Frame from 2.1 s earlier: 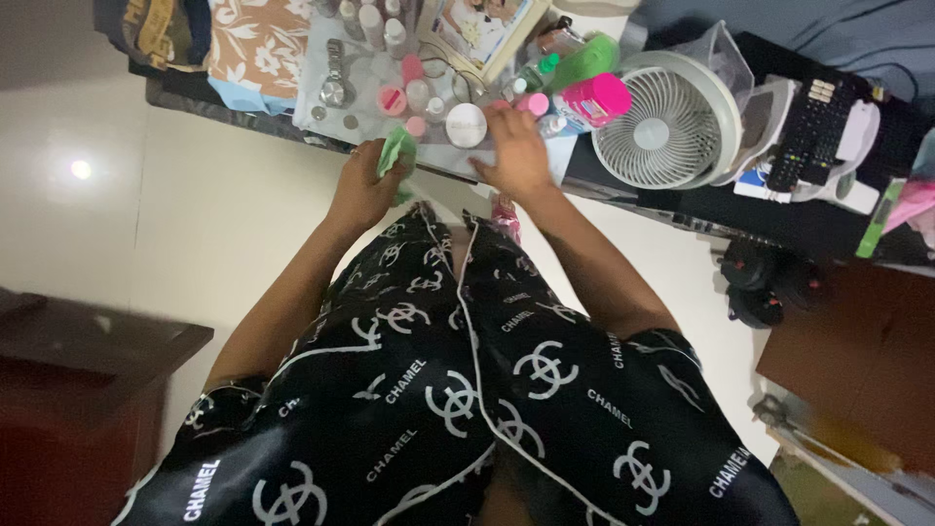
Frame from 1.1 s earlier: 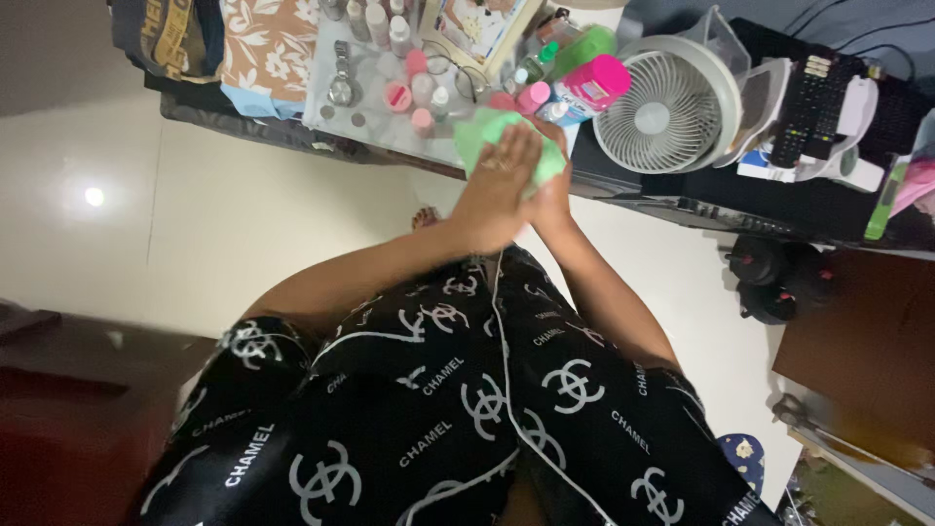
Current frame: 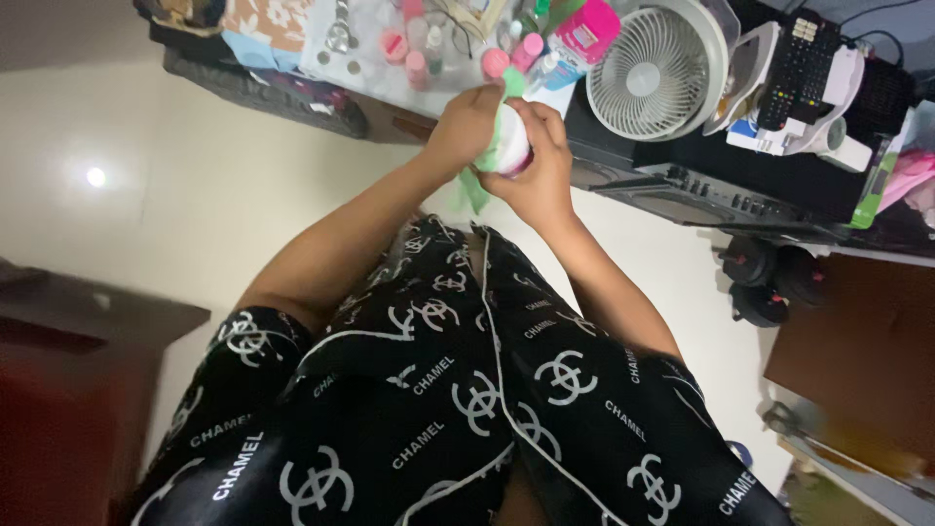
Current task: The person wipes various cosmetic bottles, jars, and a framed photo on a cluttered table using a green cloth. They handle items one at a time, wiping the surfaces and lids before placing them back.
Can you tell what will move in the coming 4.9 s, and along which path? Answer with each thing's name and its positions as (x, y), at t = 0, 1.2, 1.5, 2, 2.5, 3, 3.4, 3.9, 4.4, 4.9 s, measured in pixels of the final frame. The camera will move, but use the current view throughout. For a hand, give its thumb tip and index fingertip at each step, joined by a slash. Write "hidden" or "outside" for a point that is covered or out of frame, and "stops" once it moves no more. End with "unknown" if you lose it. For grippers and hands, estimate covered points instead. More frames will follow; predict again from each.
green cloth: (489, 146) (375, 193) (406, 147) (430, 63) (446, 78) outside outside (410, 10) (360, 44) (388, 63)
pink jar with white lid: (508, 140) (397, 179) (437, 126) (479, 81) (496, 17) outside outside outside stops
small clear bottle with white cap: (435, 42) (435, 42) (435, 42) (435, 42) (435, 42) (435, 42) (435, 42) (435, 42) (435, 42) (554, 123)
left hand: (493, 86)/(501, 93) (412, 132)/(432, 143) (412, 83)/(451, 105) (442, 52)/(464, 61) (432, 13)/(442, 46) outside outside outside (372, 20)/(378, 3) (399, 43)/(411, 33)
right hand: (478, 172)/(511, 102) (393, 213)/(392, 142) (417, 148)/(465, 104) (453, 106)/(490, 61) (484, 63)/(509, 2) outside outside (541, 39)/(541, 22) (516, 149)/(550, 135) (523, 145)/(538, 130)

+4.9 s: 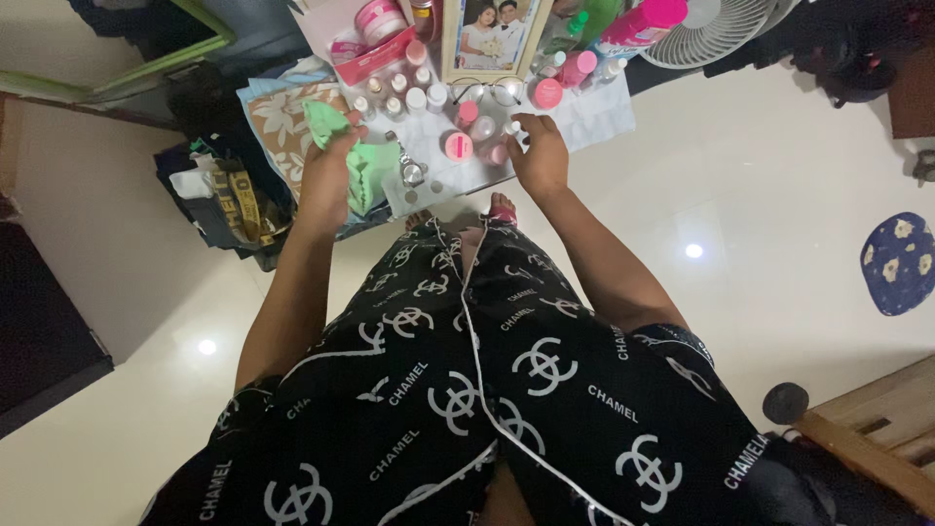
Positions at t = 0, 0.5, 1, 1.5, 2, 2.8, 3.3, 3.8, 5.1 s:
green cloth: (355, 155) (347, 158) (368, 156) (369, 160) (362, 166) (377, 146) (367, 157) (365, 163) (353, 179)
small clear bottle with white cap: (513, 131) (572, 123) (605, 100) (600, 101) (595, 117) (617, 56) stops
small jar with coral pink lid: (546, 94) (546, 94) (546, 94) (546, 94) (546, 94) (525, 72) (533, 65) hidden (451, 123)
left hand: (354, 135)/(358, 117) (343, 139)/(349, 120) (362, 134)/(367, 119) (362, 142)/(368, 124) (352, 143)/(360, 131) (381, 130)/(381, 119) (371, 143)/(370, 134) (370, 152)/(371, 141) (363, 169)/(367, 157)
right hand: (509, 139)/(514, 118) (565, 127)/(575, 111) (595, 108)/(605, 91) (586, 114)/(600, 93) (579, 125)/(616, 96) (515, 106)/(533, 72) (516, 78)/(542, 48) (466, 142)/(455, 130) (447, 131)/(459, 136)

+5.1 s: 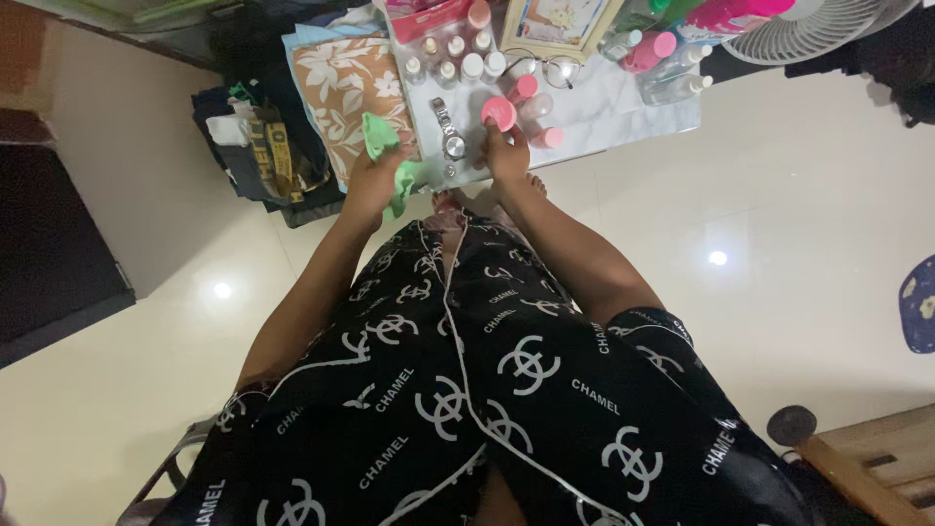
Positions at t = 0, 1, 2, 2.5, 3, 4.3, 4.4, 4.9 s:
green cloth: (392, 161) (415, 151) (417, 157) (444, 141) (465, 130) (407, 154) (405, 157) (377, 117)
cream framed photo: (558, 20) (558, 20) (558, 20) (558, 20) (558, 20) outside outside outside
small jar with coral pink lid: (498, 113) (516, 80) stops
small bottle with light pink cap: (549, 137) (549, 137) (544, 112) (551, 89) stops
small bottle with frosted round cap: (538, 107) (538, 107) (538, 107) (538, 107) (568, 96) (410, 84) stops
left hand: (403, 152)/(408, 140) (425, 144)/(431, 132) (428, 151)/(431, 141) (453, 134)/(458, 123) (478, 115)/(482, 103) (391, 137)/(394, 124) (390, 138)/(391, 124) (346, 120)/(356, 85)
right hand: (490, 118)/(500, 123) (539, 184)/(573, 169) (508, 125)/(518, 107) (533, 134)/(551, 117) (528, 121)/(548, 104) outside outside outside

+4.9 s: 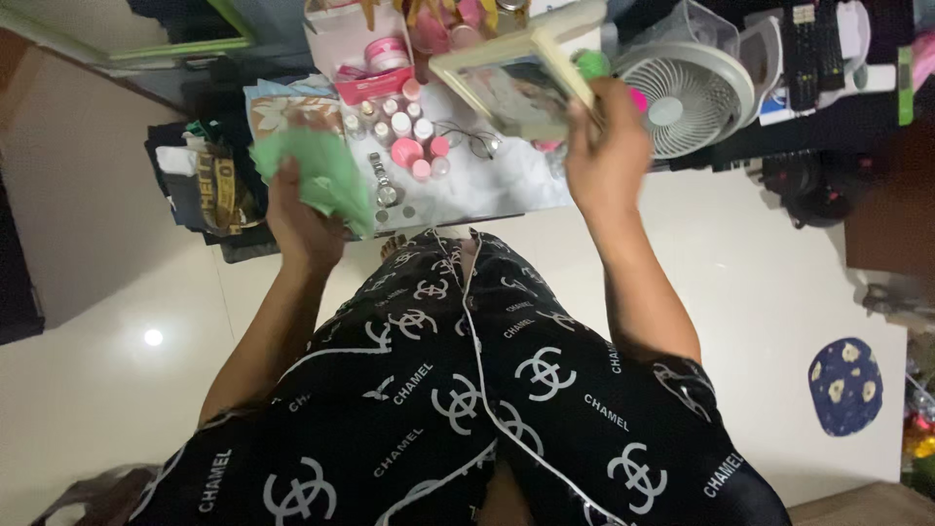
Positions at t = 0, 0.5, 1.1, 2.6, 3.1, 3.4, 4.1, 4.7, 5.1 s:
green cloth: (317, 171) (470, 125) (465, 96) (494, 111) (482, 152) (471, 155) (493, 179) (425, 105) (396, 115)
cream framed photo: (519, 88) (498, 163) (503, 170) (537, 203) (549, 203) (549, 202) (576, 186) (516, 196) (472, 165)
left hand: (286, 170)/(302, 143) (561, 193)/(568, 117) (541, 99)/(540, 50) (510, 132)/(504, 138) (494, 153)/(543, 182) (488, 149)/(537, 179) (475, 130)/(512, 151) (393, 65)/(431, 69) (395, 102)/(400, 84)
right hand: (578, 106)/(593, 90) (555, 192)/(555, 185) (543, 209)/(553, 200) (584, 278)/(596, 269) (575, 259)/(584, 240) (574, 262)/(587, 245) (570, 240)/(562, 234) (560, 236)/(568, 219) (518, 194)/(527, 183)

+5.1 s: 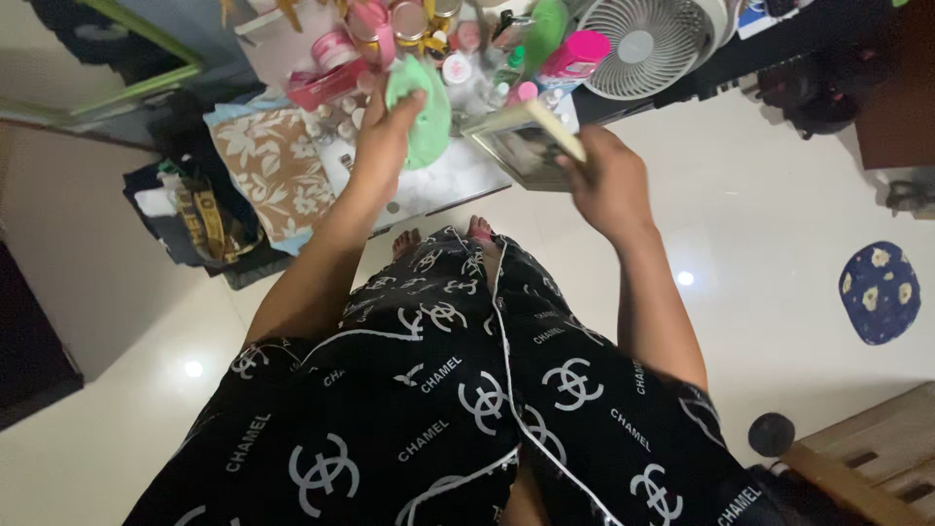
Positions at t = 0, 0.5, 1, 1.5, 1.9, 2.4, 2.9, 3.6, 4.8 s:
green cloth: (418, 110) (417, 162) (406, 181) (454, 144) (447, 164) (448, 166) (450, 159) (458, 156) (451, 151)
cream framed photo: (529, 143) (490, 147) (485, 155) (485, 154) (483, 161) (485, 161) (489, 156) (500, 146) (494, 112)
left hand: (416, 96)/(413, 76) (415, 144)/(416, 126) (408, 167)/(404, 150) (456, 125)/(445, 123) (457, 138)/(455, 134) (462, 143)/(456, 136) (466, 121)/(469, 129) (444, 130)/(464, 113) (448, 130)/(463, 108)
right hand: (564, 160)/(573, 147) (509, 145)/(513, 135) (516, 160)/(503, 147) (519, 152)/(495, 146) (519, 161)/(493, 147) (515, 155)/(491, 148) (527, 157)/(503, 148) (539, 156)/(523, 142) (518, 63)/(515, 38)

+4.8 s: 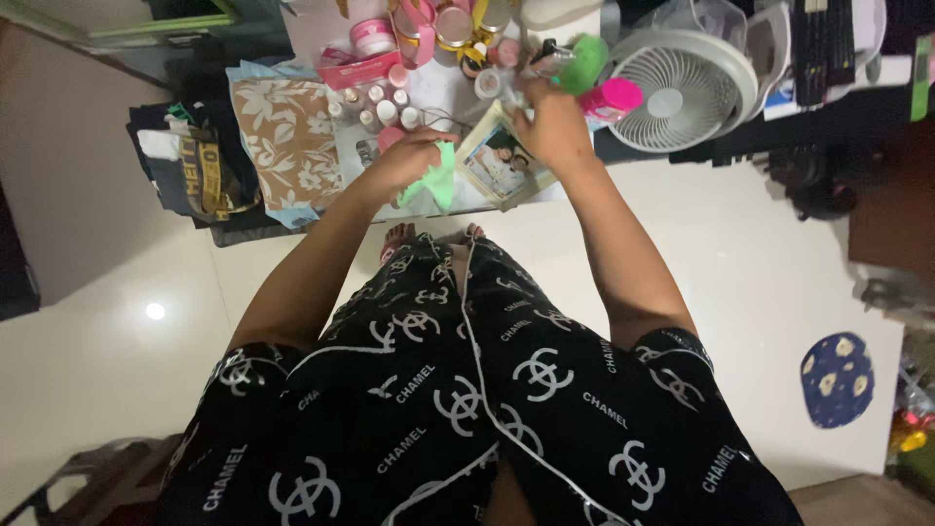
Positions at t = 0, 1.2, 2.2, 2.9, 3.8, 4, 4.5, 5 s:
green cloth: (435, 178) (442, 33) (432, 40) (528, 136) (642, 257) (600, 243) (625, 236) (589, 275)
glass jar with yellow ribbon: (454, 28) hidden outside hidden hidden (590, 298) (730, 323) (694, 327)
left hand: (436, 158)/(456, 139) (435, 10)/(442, 14) (422, 9)/(432, 13) (551, 201)/(583, 144) (620, 262)/(639, 243) (631, 227)/(635, 229) (639, 322)/(689, 281) (660, 217)/(696, 248)
right hand: (517, 114)/(520, 89) (497, 1)/outside outside (524, 154)/(542, 122) (557, 247)/(618, 218) (537, 261)/(597, 232) (713, 285)/(708, 254) (685, 287)/(708, 259)

